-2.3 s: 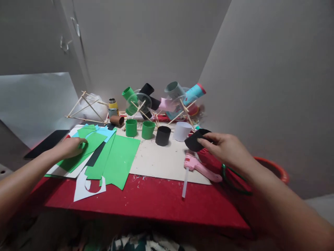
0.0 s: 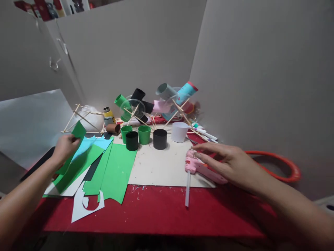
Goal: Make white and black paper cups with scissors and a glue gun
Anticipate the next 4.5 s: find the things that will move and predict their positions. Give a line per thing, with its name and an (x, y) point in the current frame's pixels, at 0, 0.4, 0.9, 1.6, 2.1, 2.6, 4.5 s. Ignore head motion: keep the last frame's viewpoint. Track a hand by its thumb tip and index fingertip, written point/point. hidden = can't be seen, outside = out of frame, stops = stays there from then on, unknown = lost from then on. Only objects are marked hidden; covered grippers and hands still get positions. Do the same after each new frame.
green paper cup: (144, 135) (144, 135) (143, 134) (154, 152) (152, 163) (151, 162) (144, 156)
green paper sheet with a round hole: (72, 148) (123, 182) (137, 180) (136, 184) stops
pink glue gun: (201, 168) (201, 168) (201, 168) (201, 168) hidden hidden (196, 153)
left hand: (85, 139)/(85, 145) (136, 170)/(127, 160) (148, 174)/(145, 161) (143, 173)/(148, 168) (139, 162)/(143, 156) (157, 175)/(150, 138) (136, 143)/(137, 145)
right hand: (195, 153)/(189, 151) (163, 136)/(158, 135) (145, 133)/(146, 131) (160, 148)/(162, 152) (157, 163)/(162, 168) (158, 167)/(161, 171) (168, 160)/(171, 161)

